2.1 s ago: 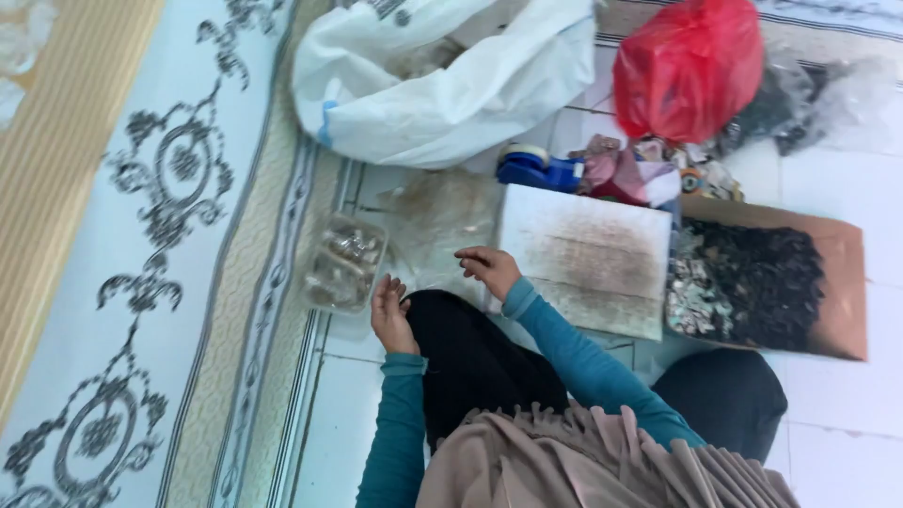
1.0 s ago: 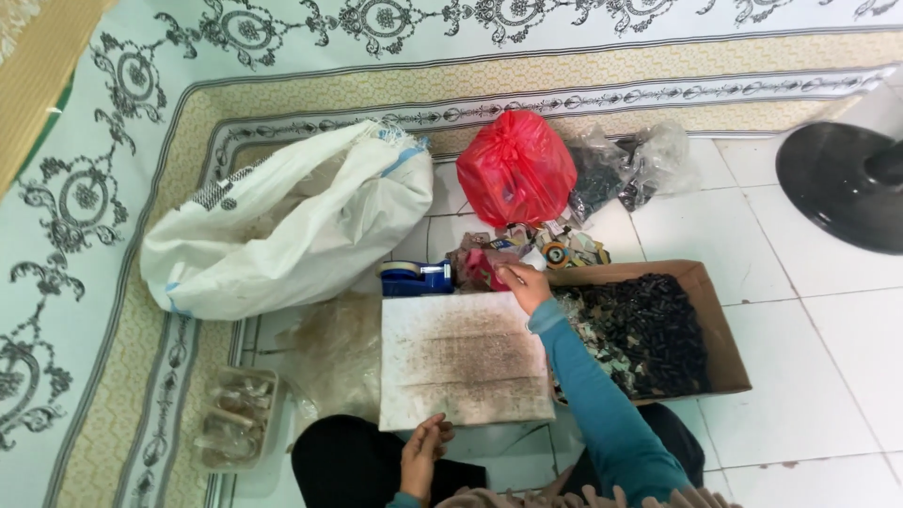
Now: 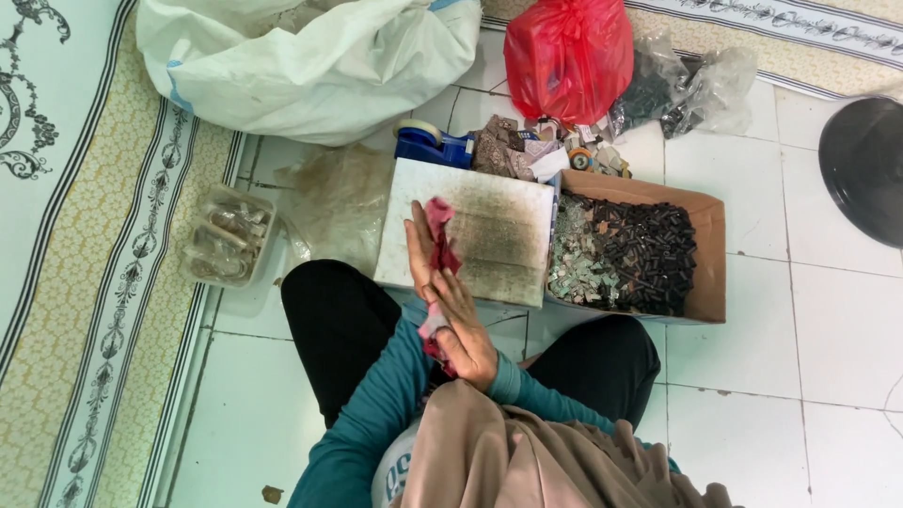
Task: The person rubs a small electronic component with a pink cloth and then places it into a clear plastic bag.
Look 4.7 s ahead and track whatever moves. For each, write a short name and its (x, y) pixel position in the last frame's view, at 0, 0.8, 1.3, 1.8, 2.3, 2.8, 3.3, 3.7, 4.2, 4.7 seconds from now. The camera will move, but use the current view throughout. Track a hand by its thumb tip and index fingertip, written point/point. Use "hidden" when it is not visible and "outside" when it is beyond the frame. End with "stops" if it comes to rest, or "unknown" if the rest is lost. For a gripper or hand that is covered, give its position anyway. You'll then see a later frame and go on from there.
pink cloth: (440, 275) (503, 241) (525, 223) (543, 290) (452, 281) (483, 282) (475, 283) (510, 287) (493, 265) (524, 264)
left hand: (427, 257)/(401, 222) (516, 279)/(524, 240) (497, 258)/(524, 236) (450, 231)/(500, 216) (471, 256)/(502, 251) (474, 284)/(479, 286) (454, 262)/(455, 259) (483, 276)/(526, 282) (451, 259)/(495, 272) (451, 260)/(496, 255)
right hand: (438, 328)/(426, 288) (521, 247)/(518, 209) (525, 233)/(520, 203) (550, 304)/(541, 278) (469, 286)/(458, 255) (480, 309)/(481, 291) (509, 318)/(523, 315) (513, 270)/(500, 245) (462, 325)/(453, 292) (529, 256)/(512, 255)

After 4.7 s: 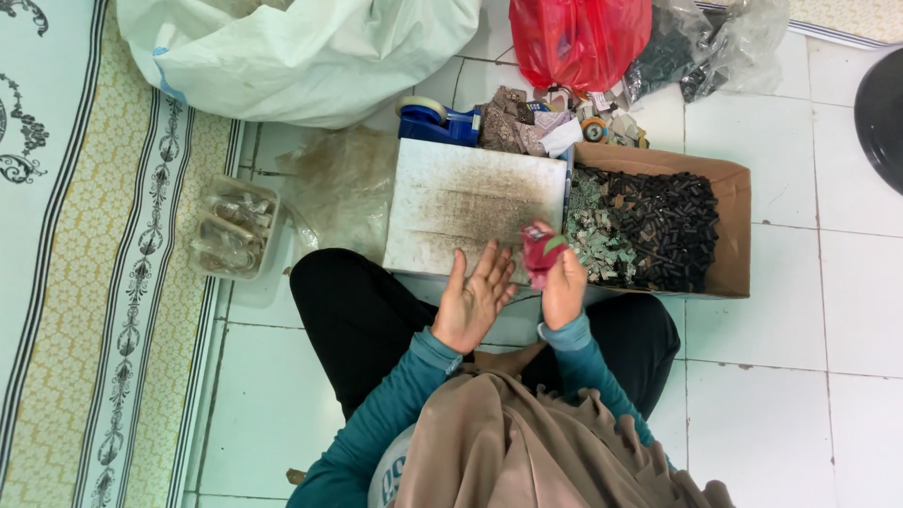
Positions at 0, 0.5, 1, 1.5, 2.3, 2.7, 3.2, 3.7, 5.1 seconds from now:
pink cloth: (538, 254) (481, 298) (465, 326) (476, 298) (451, 321) (486, 291) (507, 301) (485, 291) (523, 175)
left hand: (460, 251)/(507, 242) (431, 250)/(469, 235) (401, 245)/(434, 228) (546, 318)/(548, 268) (449, 326)/(441, 295) (506, 314)/(515, 305) (464, 281)/(468, 280) (497, 263)/(518, 254) (490, 268)/(510, 270)
right hand: (542, 243)/(524, 242) (450, 309)/(429, 281) (474, 311)/(461, 291) (522, 282)/(499, 278) (503, 291)/(479, 262) (499, 266)/(489, 243) (512, 271)/(501, 257) (474, 288)/(476, 245) (531, 156)/(540, 156)

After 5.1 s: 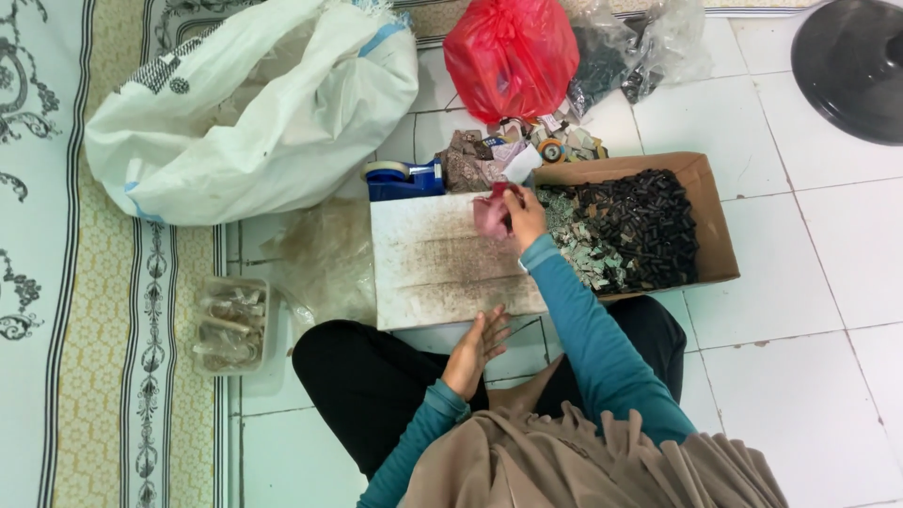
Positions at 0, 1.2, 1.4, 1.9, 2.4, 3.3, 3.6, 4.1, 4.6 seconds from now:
pink cloth: (494, 212) (483, 171) stops
left hand: (479, 310)/(501, 305) (563, 290)/(562, 265) (551, 292)/(548, 264) (553, 288)/(553, 273) (574, 263)/(574, 260) (569, 264)/(580, 255) stops
right hand: (499, 191)/(508, 188) (588, 280)/(584, 262) (578, 289)/(573, 268) (571, 288)/(564, 272) (575, 273)/(572, 263) (587, 261)/(584, 254) (583, 271)/(581, 255) (583, 264)/(582, 256) (591, 267)/(587, 251)

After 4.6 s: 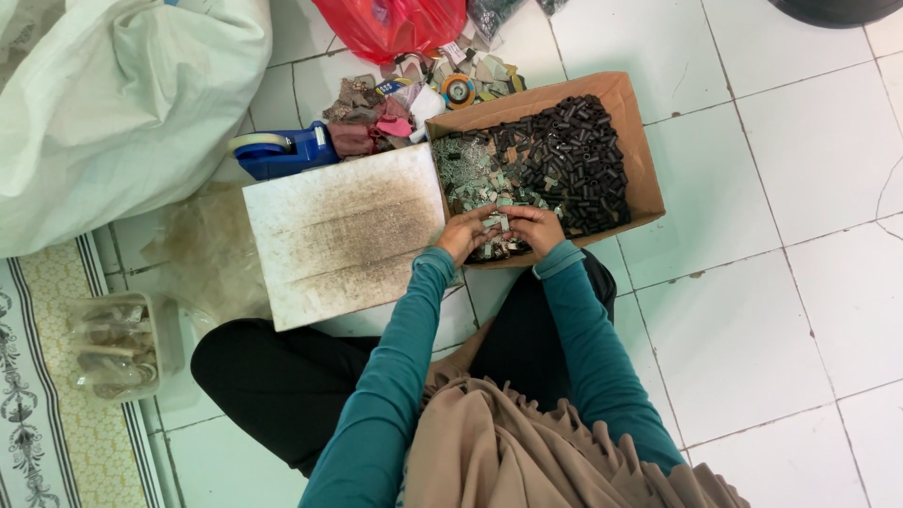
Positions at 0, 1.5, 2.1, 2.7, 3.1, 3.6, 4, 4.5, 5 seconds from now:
bunch of small silvery pieces: (495, 224) hidden (320, 224) stops
left hand: (486, 227)/(494, 205) (301, 236)/(331, 222) (497, 232)/(483, 215) (486, 233)/(485, 219) (483, 206)/(490, 196) (491, 202)/(493, 194) (497, 210)/(497, 206) (490, 202)/(492, 204) (482, 199)/(485, 199)
right hand: (507, 223)/(502, 206) (388, 220)/(378, 209) (509, 225)/(509, 208) (497, 225)/(497, 220) (502, 208)/(501, 198) (504, 210)/(505, 195) stops

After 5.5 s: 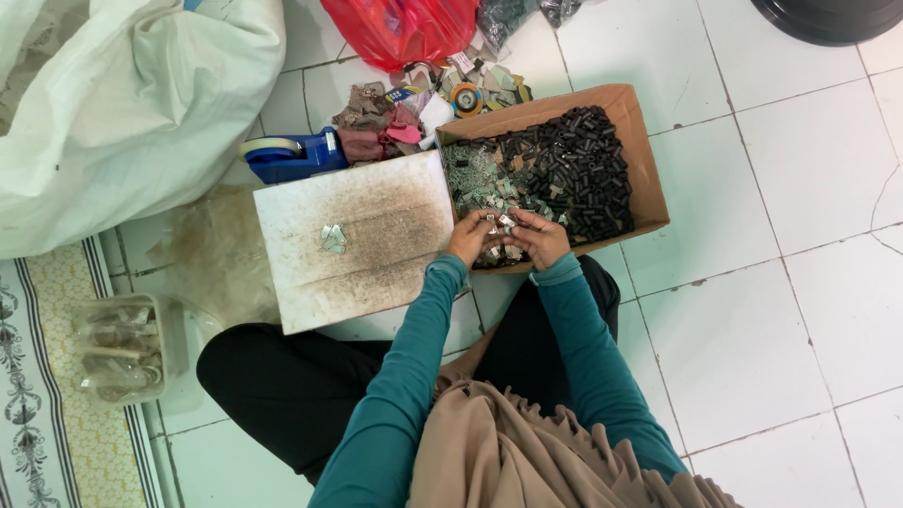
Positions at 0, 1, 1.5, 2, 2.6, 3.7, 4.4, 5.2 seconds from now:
bunch of small silvery pieces: (501, 226) (500, 234) (498, 237) (495, 240) (477, 237) (361, 227) (367, 224) (367, 224)
left hand: (494, 220)/(498, 213) (481, 226)/(496, 221) (480, 227)/(495, 219) (477, 230)/(492, 221) (456, 230)/(469, 220) (358, 210)/(380, 198) (489, 209)/(473, 214) (481, 201)/(472, 206)
right hand: (511, 231)/(514, 210) (511, 233)/(509, 219) (509, 235)/(507, 222) (503, 232)/(499, 218) (490, 233)/(491, 218) (474, 202)/(468, 192) (499, 248)/(500, 236) (493, 234)/(495, 225)

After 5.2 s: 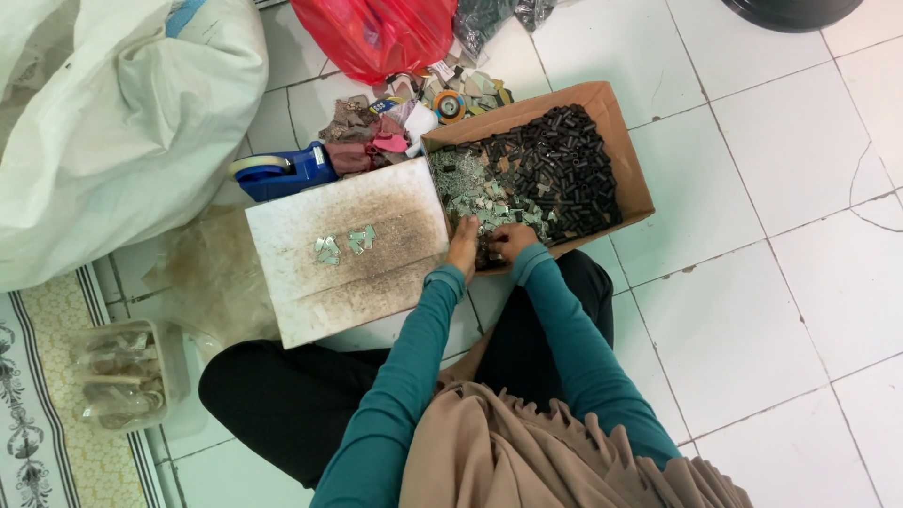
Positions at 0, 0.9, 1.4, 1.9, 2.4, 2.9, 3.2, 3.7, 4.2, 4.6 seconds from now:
bunch of small silvery pieces: hidden (486, 240) (489, 241) (475, 249) (356, 280) (341, 276) stops
left hand: (475, 211)/(467, 216) (477, 220)/(484, 219) (475, 222)/(487, 219) (473, 254)/(472, 229) (324, 277)/(332, 264) (328, 262)/(339, 250) (477, 223)/(482, 219) (493, 226)/(474, 228) (492, 222)/(475, 226) (482, 214)/(474, 218)
right hand: (489, 242)/(491, 233) (490, 235)/(491, 230) (497, 233)/(494, 230) (481, 246)/(474, 236) (363, 274)/(354, 267) (422, 244)/(409, 235) (505, 226)/(499, 216) (491, 252)/(491, 240) (488, 248)/(488, 237) (489, 245)/(490, 237)

